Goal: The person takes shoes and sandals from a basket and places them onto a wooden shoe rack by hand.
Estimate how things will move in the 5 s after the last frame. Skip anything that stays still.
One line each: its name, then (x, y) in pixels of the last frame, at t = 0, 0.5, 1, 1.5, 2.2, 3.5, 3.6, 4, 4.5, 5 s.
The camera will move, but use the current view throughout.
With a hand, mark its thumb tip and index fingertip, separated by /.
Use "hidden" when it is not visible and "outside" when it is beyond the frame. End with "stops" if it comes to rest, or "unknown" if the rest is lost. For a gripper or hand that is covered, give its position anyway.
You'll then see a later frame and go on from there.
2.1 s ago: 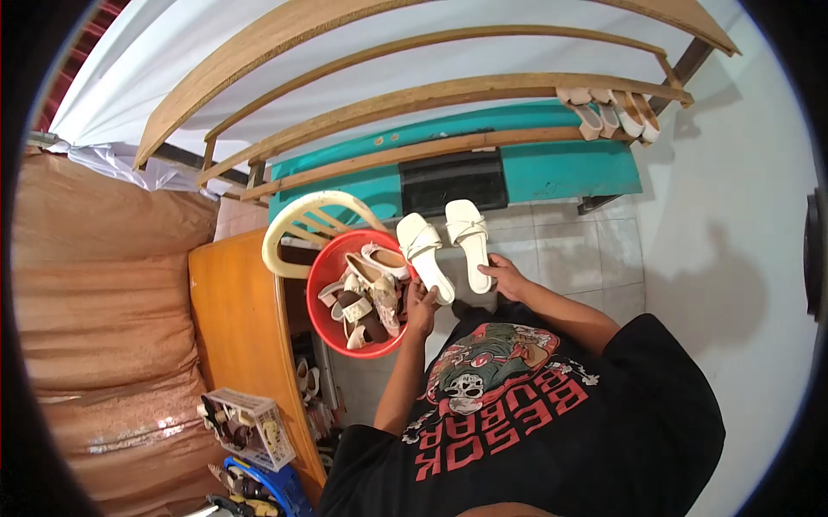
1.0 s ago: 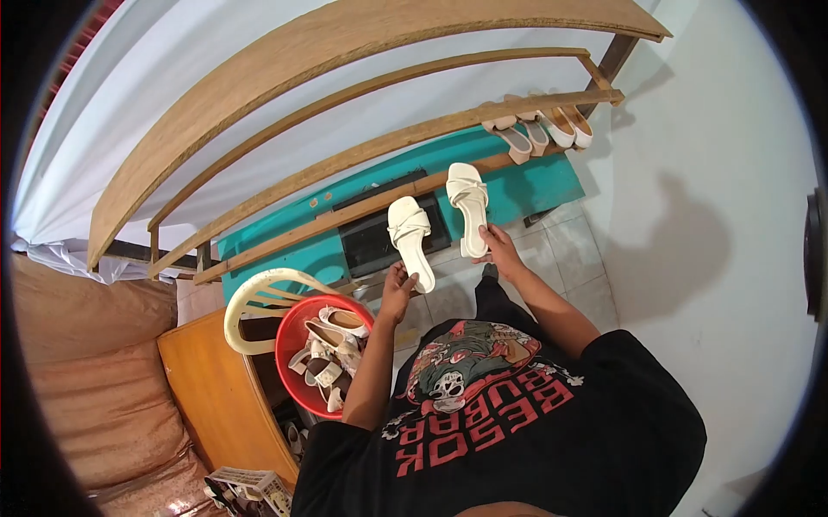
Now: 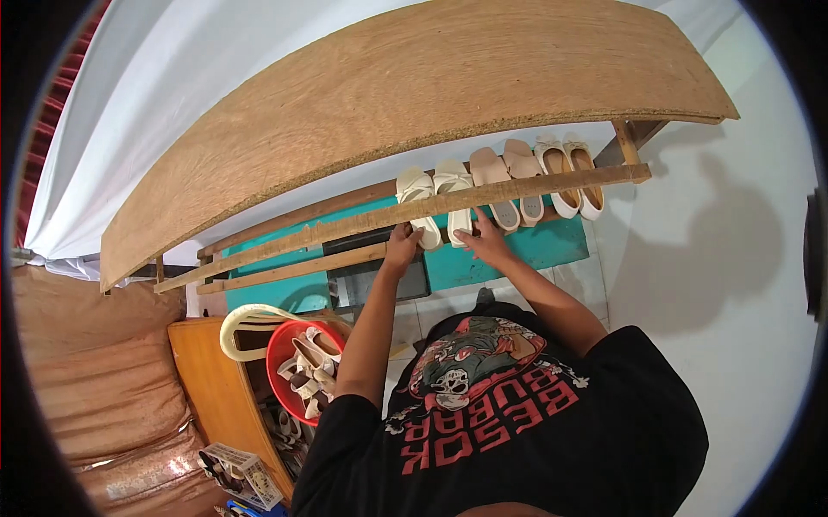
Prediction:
left hand: (421, 228)/(420, 221) (419, 207)/(420, 201) (417, 222)/(419, 218) (429, 224)/(426, 221) (410, 242)/(398, 225) (402, 430)/(400, 425) (402, 434)/(399, 429) (413, 424)/(411, 419) (390, 438)/(388, 435) (357, 422)/(357, 417)
right hand: (459, 234)/(476, 206) (464, 214)/(465, 210) (468, 214)/(467, 211) (472, 211)/(468, 218) (470, 228)/(472, 215) (462, 350)/(464, 349) (456, 352)/(459, 351) (411, 361)/(416, 359) (373, 352)/(375, 349) (327, 372)/(326, 373)

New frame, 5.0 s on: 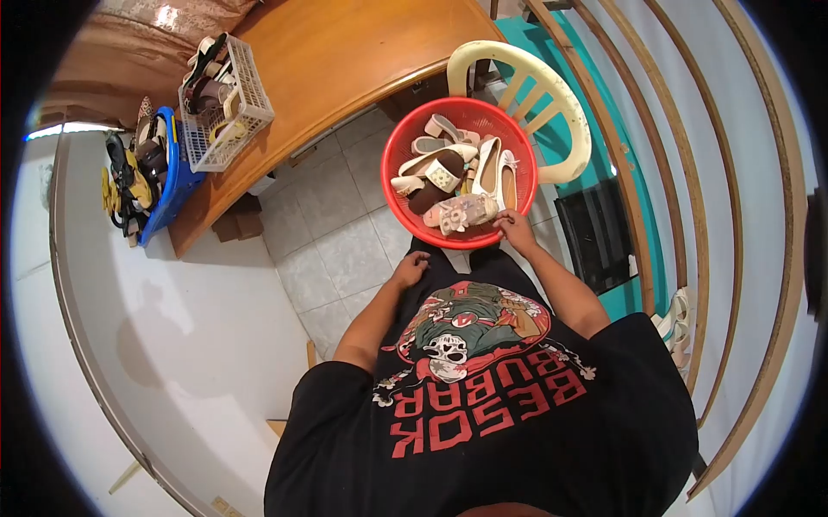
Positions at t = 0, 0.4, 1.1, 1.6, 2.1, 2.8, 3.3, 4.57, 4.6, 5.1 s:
beige mule sandal with grey insole: (431, 145) (431, 145) (433, 148) (437, 150) (441, 151) (424, 147) (437, 138) (444, 164) (444, 163) (543, 227)
beige mule sandal with grey insole: (445, 129) (445, 129) (444, 127) (448, 128) (462, 130) (488, 144) (478, 141) (489, 172) (495, 175) (557, 271)
left hand: (427, 263)/(428, 256) (389, 213)/(396, 209) (417, 147)/(410, 125) (427, 146)/(425, 131) (428, 146)/(429, 136) (416, 170)/(419, 169) (443, 174)/(443, 165) (419, 199)/(434, 192) (421, 199)/(436, 193) (525, 276)/(533, 262)
right hand: (500, 222)/(495, 218) (510, 207)/(510, 201) (440, 124)/(456, 115) (431, 122)/(449, 116) (482, 117)/(471, 116) (487, 176)/(495, 153) (480, 192)/(486, 162) (455, 212)/(465, 193) (460, 214)/(471, 194) (532, 308)/(543, 290)

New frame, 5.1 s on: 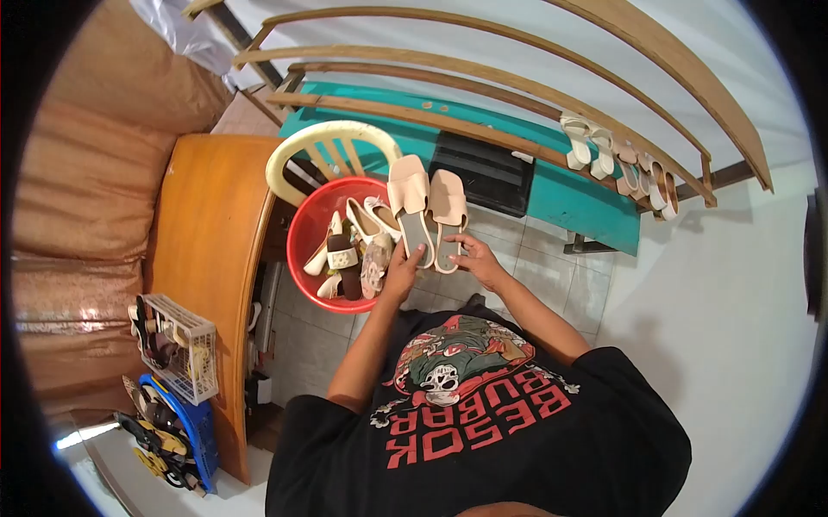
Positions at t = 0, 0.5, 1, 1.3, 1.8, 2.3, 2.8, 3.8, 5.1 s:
beige mule sandal with grey insole: (411, 209) (458, 219) (466, 172) (477, 165) (495, 155) (520, 111) stops
beige mule sandal with grey insole: (448, 220) (504, 219) (517, 197) (521, 185) (534, 177) (551, 132) stops
left hand: (422, 246)/(421, 234) (474, 256)/(467, 240) (479, 211)/(475, 197) (485, 201)/(482, 186) (499, 189)/(499, 176) (528, 132)/(524, 123) (535, 132)/(529, 116) (524, 133)/(524, 120) (510, 128)/(499, 109)
right hand: (452, 258)/(446, 240) (518, 244)/(518, 225) (523, 222)/(530, 213) (524, 213)/(525, 203) (544, 198)/(538, 195) (572, 151)/(569, 145) (570, 142)/(567, 138) (562, 134)/(560, 137) (551, 175)/(551, 168)

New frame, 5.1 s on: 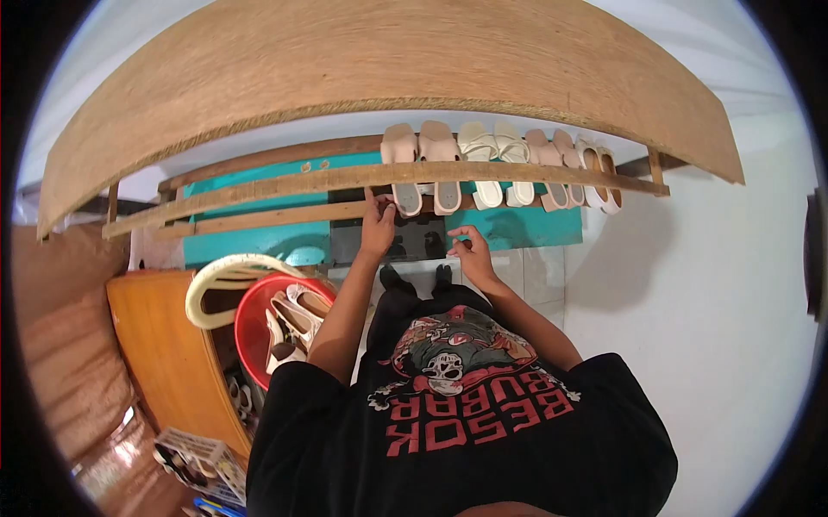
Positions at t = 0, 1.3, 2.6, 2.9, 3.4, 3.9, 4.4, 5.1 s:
white ballet flat with bow: (292, 315) (292, 315) (292, 315) (292, 315) (287, 328) (276, 364) (235, 354) (235, 354)
white ballet flat with bow: (309, 302) (309, 302) (309, 302) (307, 300) (303, 307) (302, 328) (299, 335) (304, 313)
left hand: (391, 206)/(371, 182) (425, 394)/(417, 393) (369, 412)/(364, 406) (347, 409)/(341, 405) (321, 414)/(313, 406) (307, 376)/(306, 361) (261, 371)/(267, 366) (284, 327)/(282, 320)
right hand: (455, 242)/(453, 233) (450, 301)/(457, 301) (326, 338)/(305, 333) (325, 335)/(308, 324) (316, 339)/(299, 323) (308, 364)/(293, 354) (300, 352)/(282, 342) (330, 326)/(319, 315)

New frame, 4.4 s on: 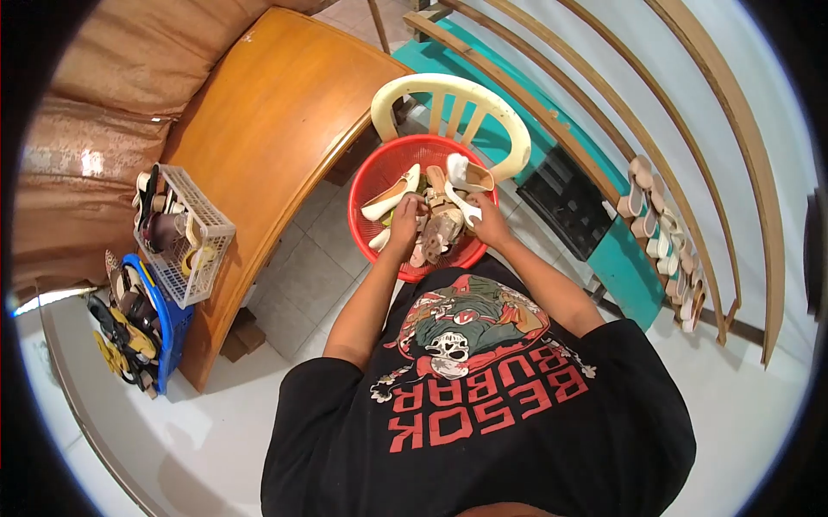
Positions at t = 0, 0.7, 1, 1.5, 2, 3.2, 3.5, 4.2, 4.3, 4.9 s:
white ballet flat with bow: (470, 173) (470, 173) (442, 129) (443, 126) (437, 149) (446, 161) (455, 154) (466, 165) (466, 183) (379, 236)
white ballet flat with bow: (463, 207) (465, 200) (470, 205) (469, 200) (509, 225) (515, 227) (526, 224) (468, 176) (461, 180) (422, 215)
left hand: (414, 198)/(423, 200) (443, 190)/(441, 183) (459, 173)/(446, 154) (450, 179)/(446, 158) (465, 182)/(457, 173) (458, 178)/(455, 184) (465, 173)/(460, 175) (434, 188)/(443, 190) (441, 198)/(448, 200) (397, 241)/(385, 220)
right hand: (472, 218)/(467, 196) (497, 225)/(492, 209) (504, 225)/(494, 213) (485, 208)/(484, 186) (529, 233)/(520, 219) (535, 235)/(530, 224) (544, 235)/(539, 223) (489, 198)/(476, 179) (479, 203)/(466, 183) (429, 252)/(423, 223)

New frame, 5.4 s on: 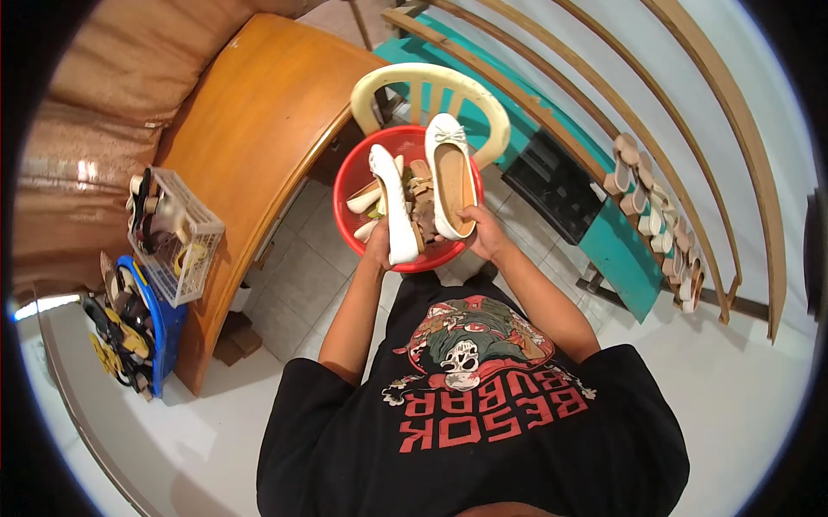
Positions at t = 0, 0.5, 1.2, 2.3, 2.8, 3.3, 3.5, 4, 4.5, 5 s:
white ballet flat with bow: (392, 204) (494, 203) (519, 196) (585, 121) (577, 125) stops
white ballet flat with bow: (450, 177) (526, 204) (547, 199) (598, 147) (598, 144) stops
left hand: (400, 212)/(418, 215) (510, 228)/(504, 202) (532, 227)/(527, 191) (597, 135)/(590, 109) (591, 131)/(586, 114) (579, 129)/(581, 117) (573, 125)/(577, 114) (572, 130)/(577, 117) (581, 133)/(576, 115) (536, 202)/(544, 179)
right hand: (462, 213)/(444, 197) (549, 244)/(540, 217) (562, 230)/(556, 212) (618, 159)/(610, 160) (614, 150)/(613, 154) (605, 160)/(617, 154) (603, 157)/(610, 155) (607, 155)/(611, 156) (596, 164)/(611, 164) (545, 232)/(557, 226)

